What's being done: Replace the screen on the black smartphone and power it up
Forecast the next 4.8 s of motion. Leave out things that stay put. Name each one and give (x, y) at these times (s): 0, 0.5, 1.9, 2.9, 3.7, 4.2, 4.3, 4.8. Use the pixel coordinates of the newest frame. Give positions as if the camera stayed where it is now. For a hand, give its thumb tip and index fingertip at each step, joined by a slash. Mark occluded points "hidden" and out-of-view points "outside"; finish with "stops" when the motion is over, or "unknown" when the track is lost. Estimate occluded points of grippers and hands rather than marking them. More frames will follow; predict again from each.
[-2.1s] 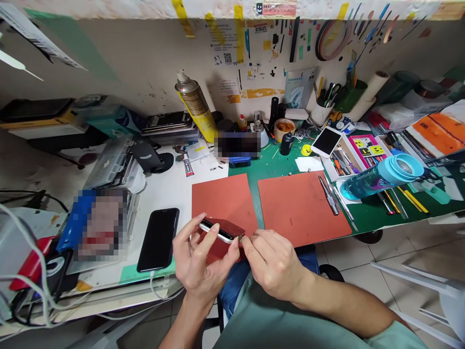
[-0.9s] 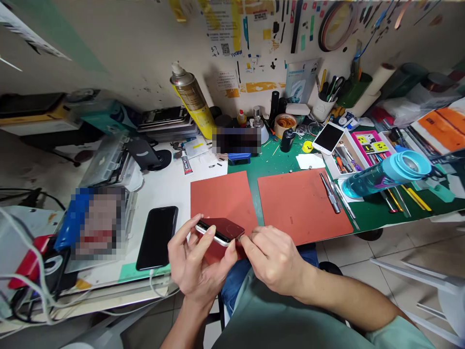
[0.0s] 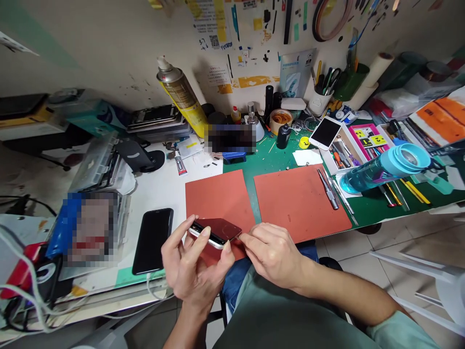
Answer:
black smartphone with silver frame: (216, 232) (214, 234) (245, 251) (238, 243) stops
small razor blade: (238, 236) (237, 236) (277, 201) stops
left hand: (225, 237)/(212, 229) (224, 238)/(212, 229) (265, 288)/(278, 287) (219, 237)/(227, 218) (214, 243)/(222, 218) (212, 243)/(220, 219) (212, 243)/(220, 219) (215, 243)/(222, 216)
right hand: (247, 242)/(238, 239) (247, 249)/(236, 240) (242, 254)/(248, 242) (239, 261)/(233, 227) (240, 261)/(234, 226) (237, 261)/(231, 226) (237, 261)/(230, 226) (241, 261)/(231, 226)

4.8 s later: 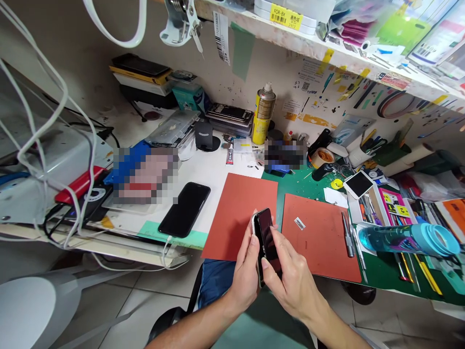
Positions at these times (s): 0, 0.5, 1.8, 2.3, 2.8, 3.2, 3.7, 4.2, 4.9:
left hand: (254, 233)/(257, 214) (251, 239)/(253, 218) (248, 233)/(249, 215) (244, 222)/(254, 211) (267, 229)/(266, 225) (265, 222)/(266, 219) (249, 214)/(268, 212) (268, 227)/(269, 220) (258, 219)/(268, 215)
right hand: (264, 262)/(269, 226) (263, 265)/(269, 228) (273, 260)/(270, 230) (290, 254)/(282, 230) (290, 260)/(284, 235) (293, 253)/(284, 231) (298, 248)/(287, 230) (296, 260)/(287, 237) (283, 258)/(282, 234)

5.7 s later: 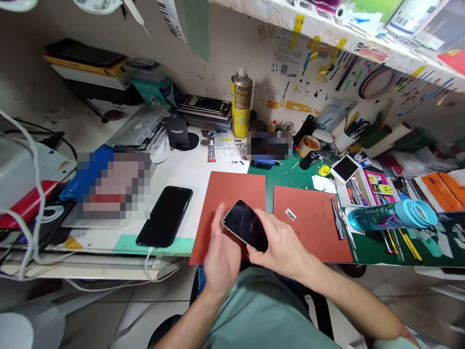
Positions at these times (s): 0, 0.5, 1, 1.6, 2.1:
black smartphone with silver frame: (246, 226) (247, 223) (255, 223) (260, 225) (263, 225)
small razor blade: (291, 214) (291, 214) (292, 212) (293, 212) (318, 199)
left hand: (215, 227)/(220, 205) (242, 239)/(241, 207) (240, 239)/(245, 207) (245, 241)/(251, 210) (247, 239)/(252, 210)
right hand: (253, 243)/(250, 211) (261, 229)/(257, 212) (292, 214)/(292, 213) (289, 216)/(289, 215) (293, 224)/(295, 204)

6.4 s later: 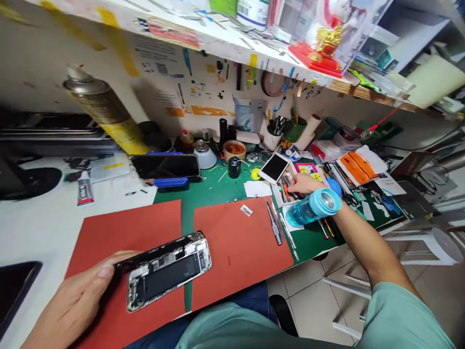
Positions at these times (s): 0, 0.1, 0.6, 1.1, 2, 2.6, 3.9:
black smartphone with silver frame: hidden (167, 272) (170, 271) (164, 272) (142, 279) (139, 280) (125, 287)
dark-handled precision screwdriver: hidden hidden hidden hidden (185, 254) (182, 253) (152, 256)
right hand: (287, 189)/(294, 190) (294, 189)/(300, 190) (330, 195)/(337, 209) unknown

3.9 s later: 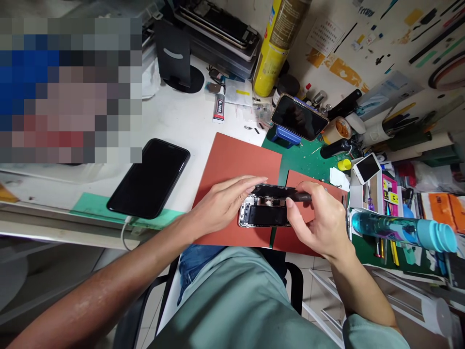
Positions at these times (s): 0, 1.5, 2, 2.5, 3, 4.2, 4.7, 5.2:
dark-handled precision screwdriver: (298, 197) (314, 202) (312, 210) (310, 208) (310, 208) (299, 210) stops
left hand: (250, 190)/(270, 181) (258, 200)/(261, 203) (256, 196)/(259, 199) (256, 196)/(260, 199) (256, 196)/(260, 199) (257, 197)/(262, 199) (254, 191)/(254, 193) (255, 193)/(253, 194)
right hand: (292, 200)/(293, 194) (307, 199)/(320, 196) (302, 207)/(310, 206) (300, 205)/(307, 204) (299, 205)/(306, 204) (291, 212)/(288, 204) (291, 207)/(293, 204) (290, 208)/(293, 203)

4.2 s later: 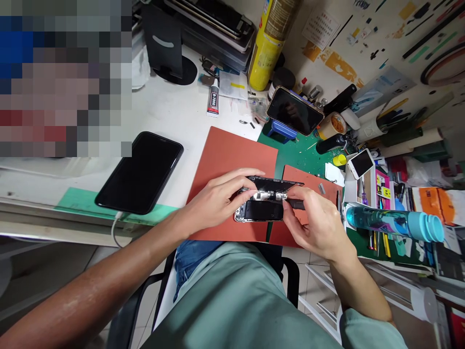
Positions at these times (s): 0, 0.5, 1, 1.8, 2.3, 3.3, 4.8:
dark-handled precision screwdriver: (295, 203) (296, 200) (296, 200) (296, 200) (296, 200) (312, 200) (292, 204)
left hand: (252, 191)/(257, 193) (250, 185)/(250, 187) (250, 187)/(248, 188) (250, 189)/(250, 191) (253, 194)/(257, 197) (255, 199)/(258, 203) (255, 195)/(255, 199)
right hand: (287, 206)/(284, 197) (287, 201)/(288, 197) (285, 202)/(289, 196) (286, 203)/(288, 198) (286, 200)/(289, 197) (302, 193)/(311, 196) (282, 205)/(285, 203)

